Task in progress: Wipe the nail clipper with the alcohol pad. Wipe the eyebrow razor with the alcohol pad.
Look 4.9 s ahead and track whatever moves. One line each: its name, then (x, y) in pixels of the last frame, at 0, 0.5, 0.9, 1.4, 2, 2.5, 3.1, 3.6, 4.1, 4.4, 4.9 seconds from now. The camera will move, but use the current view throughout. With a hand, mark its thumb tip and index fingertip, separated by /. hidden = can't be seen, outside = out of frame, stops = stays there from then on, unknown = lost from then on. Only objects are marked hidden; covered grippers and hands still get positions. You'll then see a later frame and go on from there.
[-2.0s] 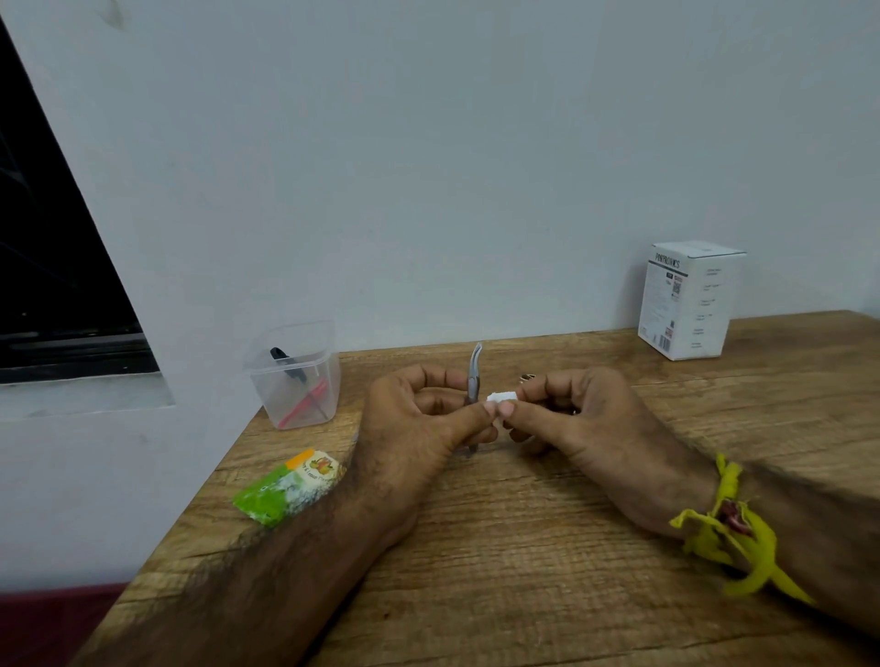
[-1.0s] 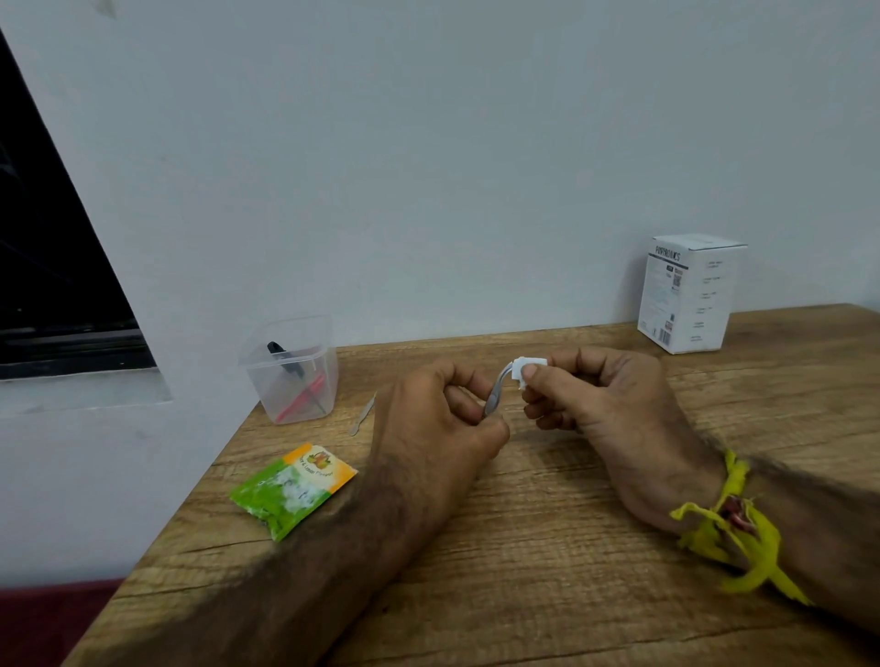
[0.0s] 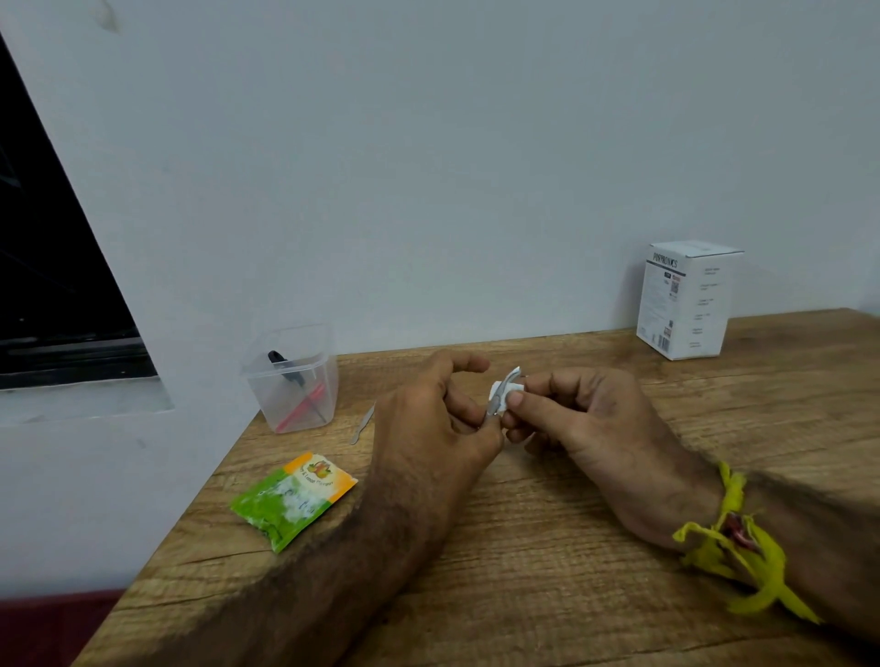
curved metal tweezers: (496, 402) (493, 406) (493, 403) (494, 404) (489, 395) (499, 409) (461, 369) (411, 366) (306, 329) (305, 344) (302, 368)
small white alcohol pad: (506, 395) (501, 406) (502, 403) (519, 377) (518, 372) (502, 392) (502, 368) (503, 371) (486, 365) (489, 359) (639, 300)
left hand: (509, 414)/(496, 365) (499, 414)/(498, 374) (506, 411)/(503, 364) (513, 418)/(506, 359) (495, 406)/(496, 384) (501, 414)/(499, 395) (461, 384)/(459, 373) (411, 373)/(409, 353) (281, 324)/(270, 316) (306, 297)/(288, 288) (551, 363)/(523, 385)
right hand: (508, 396)/(499, 409) (502, 405)/(492, 424) (501, 403)/(492, 417) (522, 379)/(512, 383) (527, 380)/(516, 369) (525, 405)/(505, 391) (519, 380)/(514, 377) (509, 379)/(515, 383) (496, 372)/(499, 375) (502, 364)/(503, 365) (642, 309)/(640, 311)

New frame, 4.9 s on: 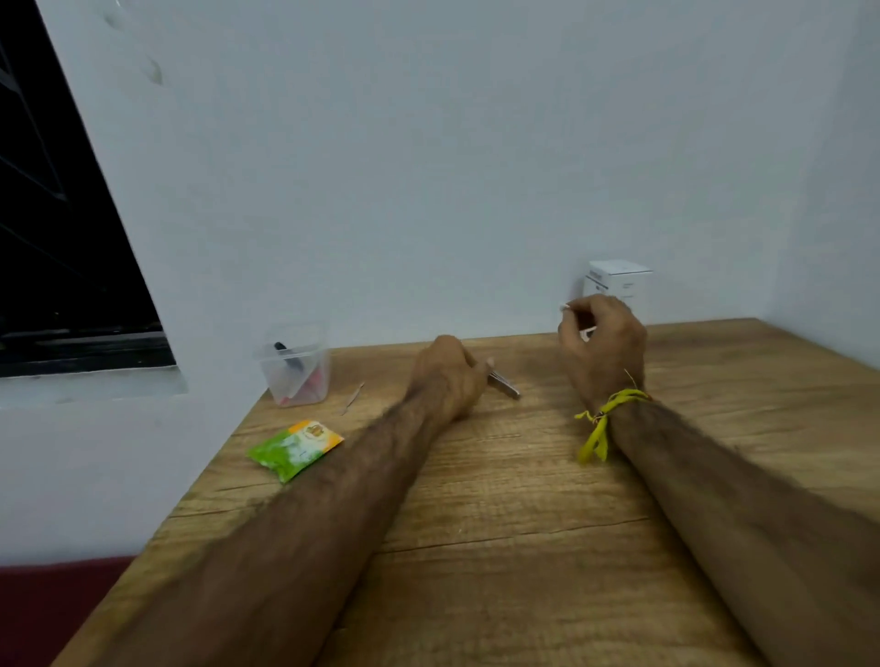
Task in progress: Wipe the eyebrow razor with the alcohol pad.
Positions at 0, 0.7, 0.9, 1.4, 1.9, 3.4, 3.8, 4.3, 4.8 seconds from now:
curved metal tweezers: (306, 354) (302, 382) stops
small white alcohol pad: (565, 307) (529, 326) (496, 332) (476, 345) (473, 350) (461, 376) (462, 382) (469, 393) (473, 406)
silver nail clipper with yellow lever: (502, 382) (472, 361) (451, 379) (433, 373) (430, 373) (423, 385) (429, 385) (440, 381) (438, 379)
left hand: (499, 354)/(478, 372) (477, 363)/(469, 357) (462, 371)/(460, 364) (451, 364)/(442, 360) (450, 369)/(444, 361) (457, 386)/(461, 367) (453, 385)/(459, 366) (454, 388)/(457, 364) (454, 388)/(453, 362)
right hand: (567, 314)/(565, 315) (530, 329)/(533, 334) (500, 337)/(504, 341) (475, 343)/(478, 350) (473, 345)/(477, 351) (471, 384)/(464, 379) (474, 390)/(467, 384) (473, 398)/(471, 397) (479, 408)/(472, 409)

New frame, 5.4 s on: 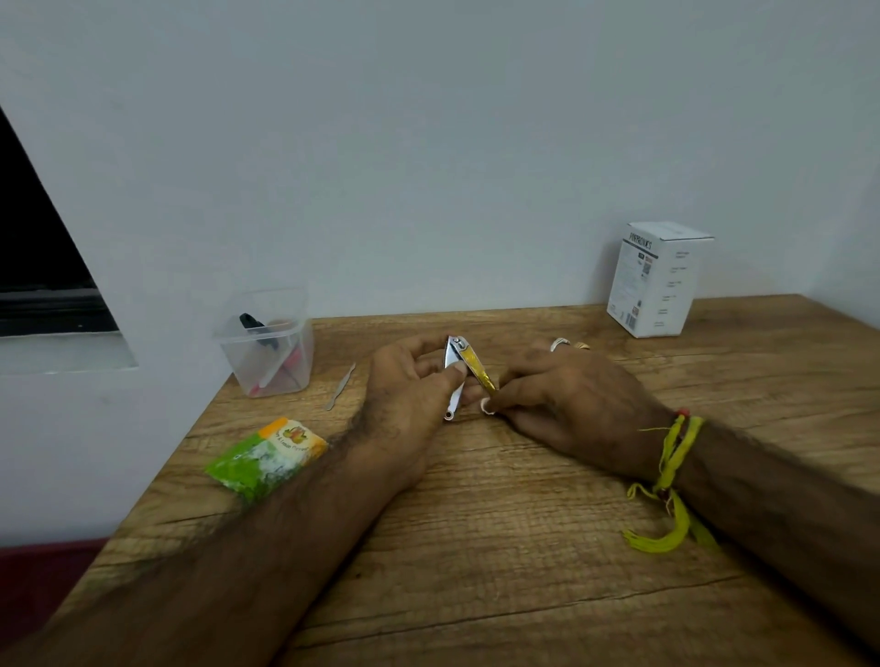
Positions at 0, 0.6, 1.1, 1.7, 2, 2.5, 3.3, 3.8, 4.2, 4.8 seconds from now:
small white alcohol pad: (487, 406) (502, 373) (477, 371) (561, 254) (482, 350) (513, 330) (521, 338) (485, 382) (510, 330) (494, 331)
silver nail clipper with yellow lever: (457, 374) (446, 364) (465, 353) (486, 374) (489, 383) (504, 360) (518, 371) (479, 420) (503, 431) (509, 440)
left hand: (461, 367)/(458, 341) (453, 356)/(448, 331) (479, 369)/(472, 333) (496, 372)/(493, 359) (509, 375)/(509, 358) (527, 417)/(532, 350) (479, 323)/(528, 357) (475, 336)/(497, 356) (502, 369)/(510, 358) (506, 379)/(518, 365)
right hand: (507, 413)/(491, 412) (516, 372)/(502, 372) (482, 368)/(479, 369) (564, 265)/(563, 257) (494, 356)/(485, 347) (521, 334)/(514, 326) (527, 338)/(522, 334) (495, 380)/(485, 375) (521, 341)/(518, 333) (506, 340)/(504, 335)

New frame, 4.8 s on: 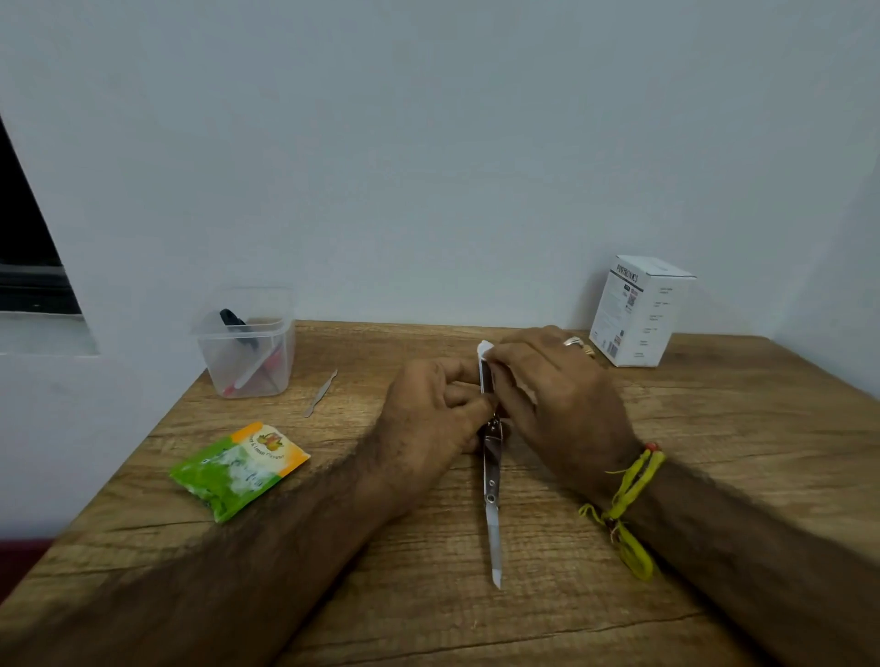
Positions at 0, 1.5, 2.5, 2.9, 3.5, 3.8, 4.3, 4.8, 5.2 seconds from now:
small white alcohol pad: (485, 349) (488, 357) (489, 369) (477, 381) (478, 391) (471, 399) (472, 404) (463, 418) (469, 409)
silver nail clipper with yellow lever: (492, 461) (486, 456) (487, 446) (482, 442) (487, 440) (476, 437) (478, 437) (477, 442) (477, 431)
left hand: (494, 399)/(506, 385) (502, 397)/(513, 385) (493, 420)/(506, 378) (502, 427)/(506, 367) (475, 369)/(492, 372) (462, 368)/(464, 366) stops
right hand: (497, 359)/(494, 354) (497, 366)/(492, 356) (496, 382)/(489, 369) (495, 389)/(484, 379) (493, 397)/(475, 389) (485, 406)/(474, 401) (487, 412)/(471, 405) (481, 420)/(469, 413) (486, 430)/(477, 428)

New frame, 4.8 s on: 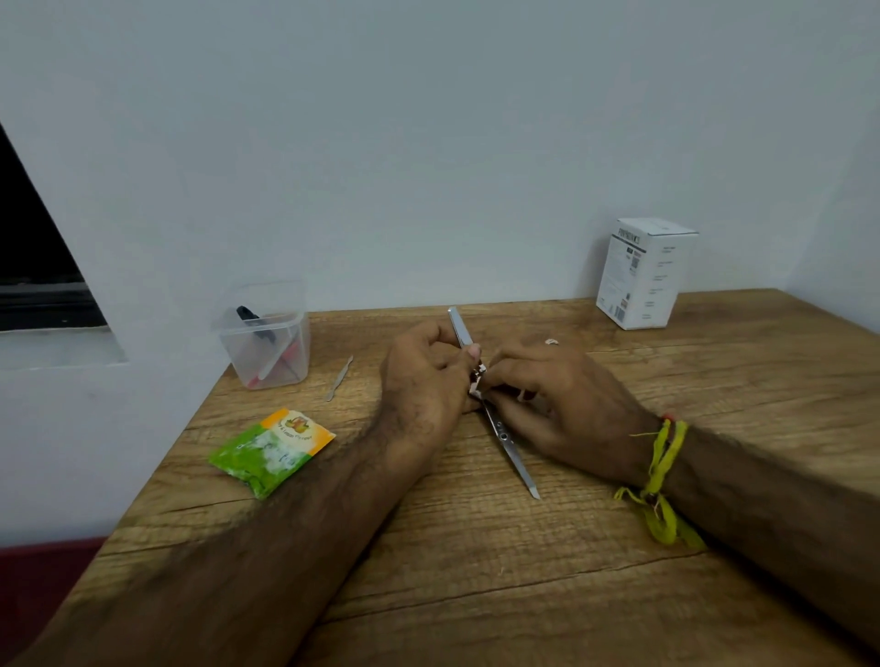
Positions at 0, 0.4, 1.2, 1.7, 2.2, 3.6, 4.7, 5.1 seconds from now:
small white alcohol pad: (476, 389) (480, 379) (487, 417) (488, 427) (501, 412) (507, 426) (531, 443) (537, 374)
silver nail clipper with yellow lever: (491, 411) (490, 400) (488, 398) (484, 396) (485, 391) (474, 389) (470, 388) (466, 372)
left hand: (476, 346)/(473, 345) (473, 346)/(470, 344) (471, 347)/(470, 346) (467, 344)/(466, 346) (488, 370)/(453, 327) (473, 358)/(445, 321) (473, 359)/(442, 324) (457, 339)/(447, 328)
right hand: (492, 389)/(480, 384) (498, 398)/(490, 397) (509, 417)/(495, 414) (507, 426)/(491, 424) (517, 421)/(506, 416) (524, 434)/(513, 434) (545, 454)/(533, 450) (547, 381)/(541, 385)

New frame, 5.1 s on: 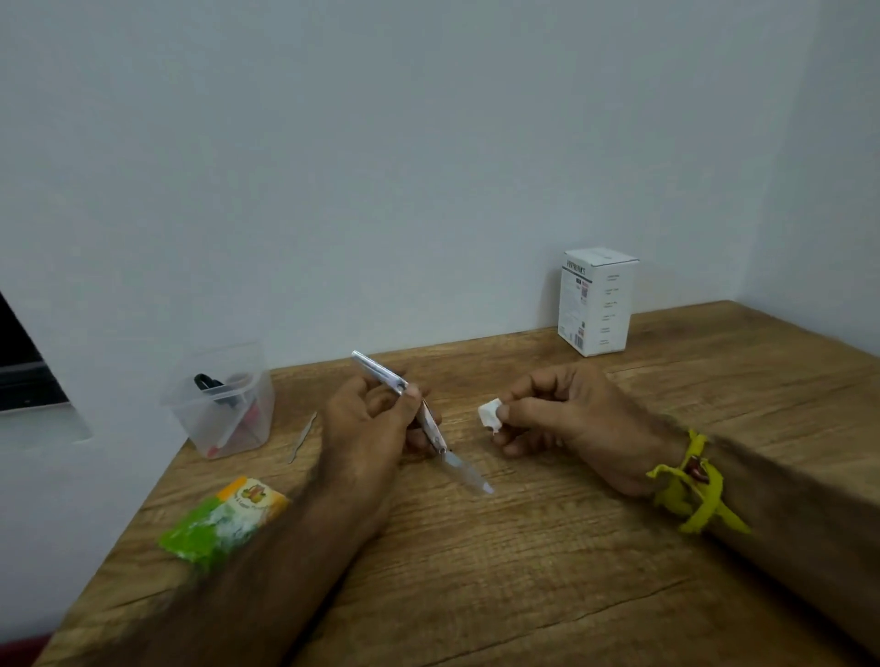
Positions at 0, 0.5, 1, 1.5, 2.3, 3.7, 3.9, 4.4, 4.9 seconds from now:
small white alcohol pad: (491, 414) (490, 392) (478, 406) (466, 400) (493, 379) (500, 361) (512, 346) (506, 355) (468, 378)
silver nail clipper with yellow lever: (425, 417) (462, 437) (453, 460) (448, 459) (452, 453) (510, 419) (509, 428) (463, 416) (492, 431)
left hand: (412, 386)/(403, 374) (477, 396)/(487, 397) (475, 403)/(475, 415) (464, 403)/(470, 411) (442, 398)/(443, 389) (522, 439)/(507, 402) (526, 431)/(530, 413) (460, 392)/(483, 388) (485, 406)/(491, 391)
right hand: (501, 421)/(497, 424) (497, 398)/(488, 403) (483, 411)/(478, 406) (475, 422)/(463, 402) (495, 385)/(493, 381) (507, 367)/(495, 362) (517, 355)/(505, 348) (512, 361)/(509, 353) (489, 378)/(480, 371)

